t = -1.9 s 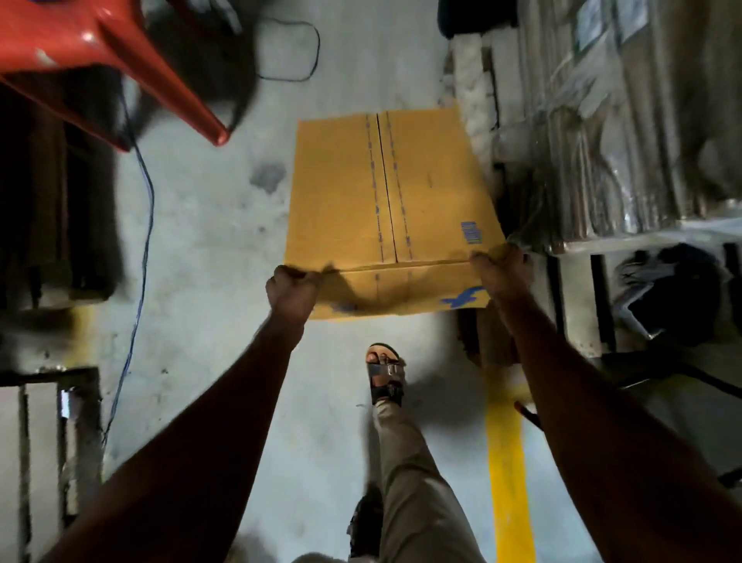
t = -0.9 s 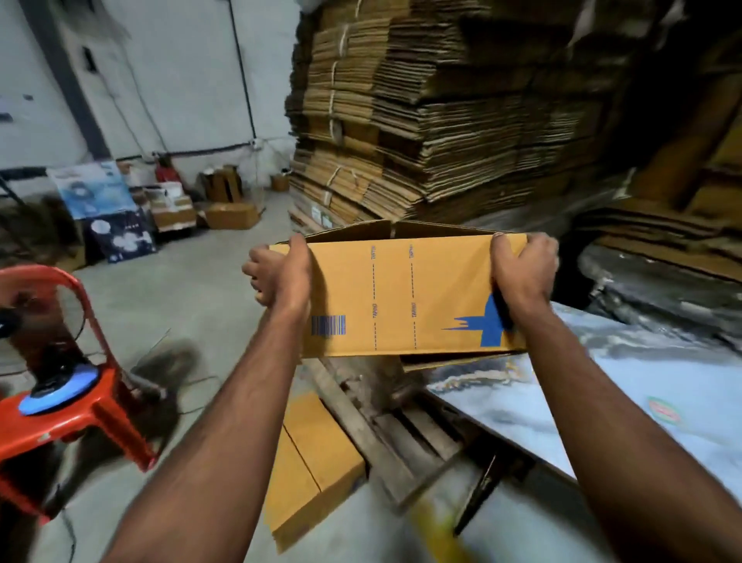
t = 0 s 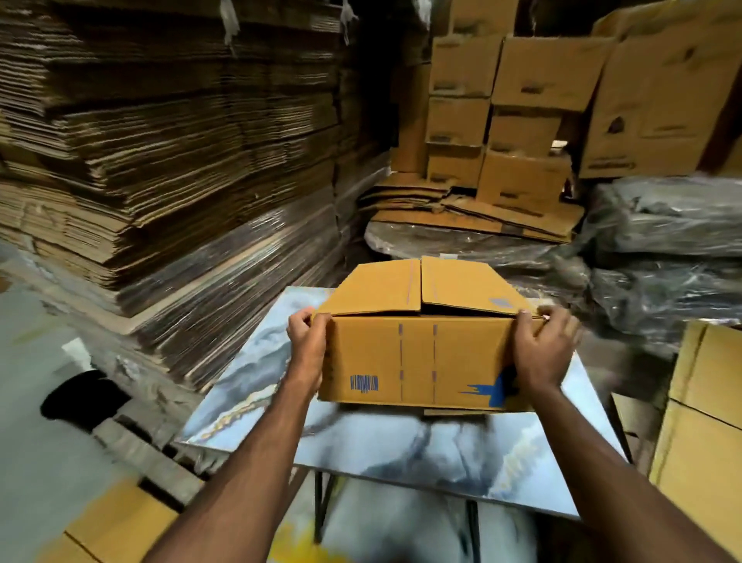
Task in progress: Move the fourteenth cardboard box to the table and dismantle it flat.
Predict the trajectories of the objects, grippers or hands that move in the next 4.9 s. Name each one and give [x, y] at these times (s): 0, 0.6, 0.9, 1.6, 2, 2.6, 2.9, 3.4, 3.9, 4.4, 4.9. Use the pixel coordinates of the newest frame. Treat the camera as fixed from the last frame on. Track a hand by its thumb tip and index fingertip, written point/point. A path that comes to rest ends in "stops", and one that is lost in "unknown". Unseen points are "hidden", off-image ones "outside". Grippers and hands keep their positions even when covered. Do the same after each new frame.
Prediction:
yellow Flipkart cardboard box: [423, 334] [391, 324] [388, 324] [393, 315] [398, 318] [354, 272] [346, 285] [358, 313] [354, 310] [365, 311] [363, 309]
left hand: [330, 315]/[324, 319] [324, 342]/[322, 338] [324, 343]/[321, 337] [394, 350]/[392, 316] [388, 359]/[386, 314] [326, 293]/[342, 303] [314, 332]/[342, 344] [317, 369]/[341, 384] [341, 312]/[336, 324] [369, 325]/[340, 299] [338, 278]/[321, 283]
right hand: [527, 311]/[537, 316] [477, 341]/[491, 341] [469, 353]/[481, 352] [520, 396]/[498, 414] [504, 382]/[473, 403] [372, 244]/[367, 237] [357, 272]/[349, 269] [370, 328]/[360, 328] [391, 302]/[383, 298] [386, 287]/[385, 288] [358, 303]/[366, 294]

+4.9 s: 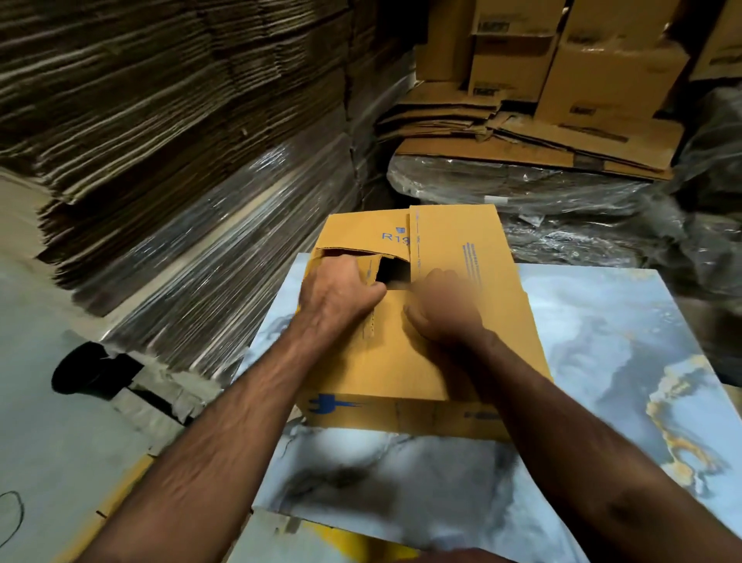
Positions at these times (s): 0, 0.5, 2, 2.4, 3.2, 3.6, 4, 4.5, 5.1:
yellow Flipkart cardboard box: [417, 319] [403, 332] [415, 355] [427, 345] [450, 328] [449, 342] [483, 383] [493, 375] [501, 326]
left hand: [380, 280]/[355, 288] [357, 254]/[342, 263] [387, 399]/[388, 359] [375, 334]/[353, 308] [384, 315]/[342, 274] [394, 315]/[360, 274] [425, 347]/[396, 296] [420, 297]/[394, 271] [418, 287]/[393, 258]
right hand: [405, 305]/[414, 286] [405, 267]/[422, 266] [410, 346]/[411, 339] [368, 273]/[386, 277] [497, 275]/[521, 237] [548, 317]/[548, 271] [604, 386]/[620, 333] [512, 357]/[508, 309] [493, 216]/[508, 177]

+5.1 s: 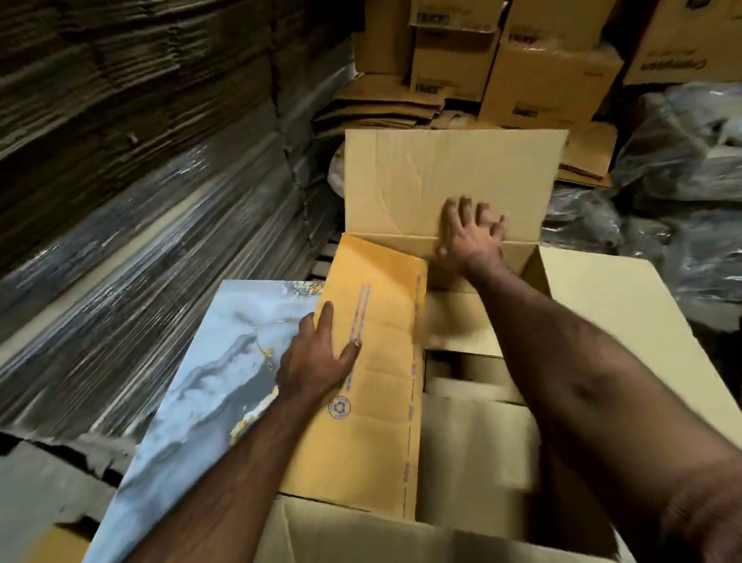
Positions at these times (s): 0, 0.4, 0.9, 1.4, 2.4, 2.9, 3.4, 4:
yellow Flipkart cardboard box: [452, 377] [452, 382] [448, 400] [391, 452] [428, 405] [447, 352] [538, 334] [482, 351]
left hand: [356, 337]/[325, 301] [351, 333]/[323, 300] [334, 337]/[320, 320] [224, 296]/[242, 305] [311, 365]/[299, 367] [301, 330]/[308, 319] [279, 292]/[292, 271] [271, 267]/[272, 273]
right hand: [439, 244]/[453, 199] [439, 283]/[450, 235] [443, 345]/[400, 365] [343, 332]/[270, 343] [404, 445]/[426, 408] [408, 406]/[442, 347] [427, 349]/[461, 356] [494, 302]/[500, 280]

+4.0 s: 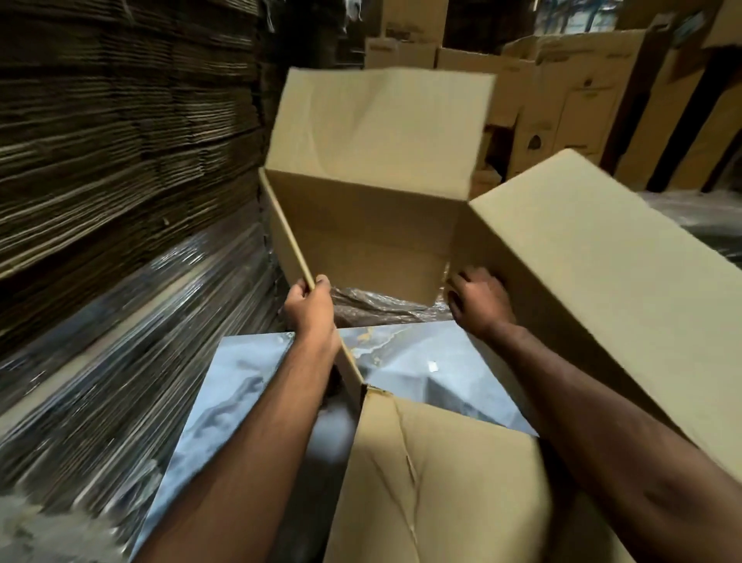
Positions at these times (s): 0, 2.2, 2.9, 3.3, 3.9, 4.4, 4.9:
yellow Flipkart cardboard box: [452, 319] [471, 436] [434, 417] [445, 419] [451, 410] [436, 394] [468, 407]
left hand: [324, 279]/[326, 281] [259, 420]/[285, 442] [317, 515]/[325, 518] [338, 506]/[341, 516] [333, 444]/[328, 454] [361, 464]/[361, 460] [392, 450]/[394, 450]
right hand: [453, 296]/[454, 285] [422, 419]/[417, 398] [380, 467]/[377, 449] [414, 494]/[436, 462] [422, 496]/[439, 462] [464, 504]/[459, 456] [535, 527]/[503, 468]

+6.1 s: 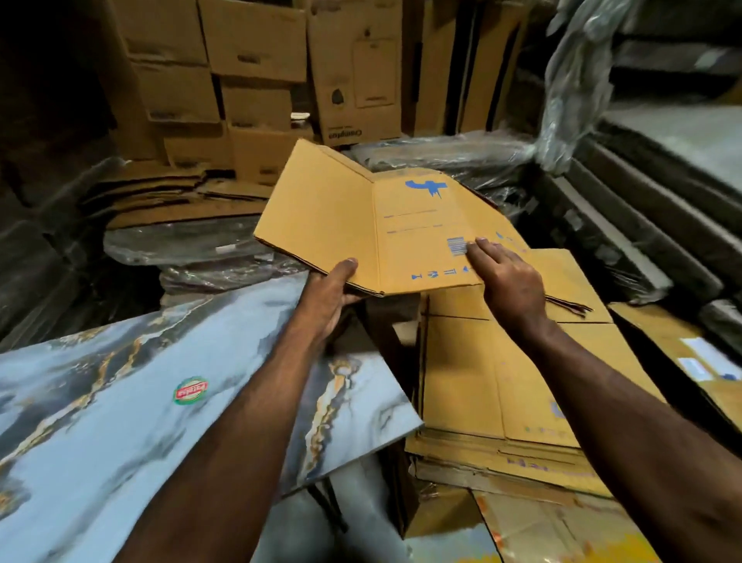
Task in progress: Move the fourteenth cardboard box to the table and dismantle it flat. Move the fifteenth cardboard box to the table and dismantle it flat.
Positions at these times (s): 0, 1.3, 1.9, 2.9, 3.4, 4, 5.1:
yellow Flipkart cardboard box: [412, 226] [535, 318] [403, 336] stops
left hand: [354, 262]/[350, 251] [472, 393]/[473, 397] [326, 378]/[325, 371] outside outside outside unknown
right hand: [483, 270]/[474, 243] [550, 414]/[529, 382] [375, 393]/[354, 364] outside outside outside unknown

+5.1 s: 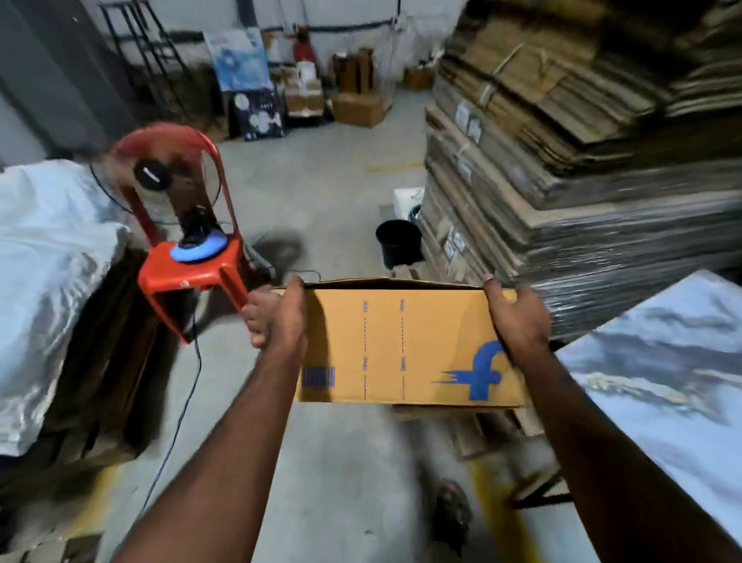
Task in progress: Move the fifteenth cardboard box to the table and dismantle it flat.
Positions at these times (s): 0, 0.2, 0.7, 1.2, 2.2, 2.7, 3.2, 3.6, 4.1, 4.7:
yellow Flipkart cardboard box: [406, 344] [429, 298] outside outside outside outside outside outside outside outside
left hand: [290, 277]/[269, 292] [279, 213]/[256, 228] outside/[661, 169] outside outside outside outside outside outside outside
right hand: [489, 276]/[505, 296] [580, 219]/[592, 256] outside unknown

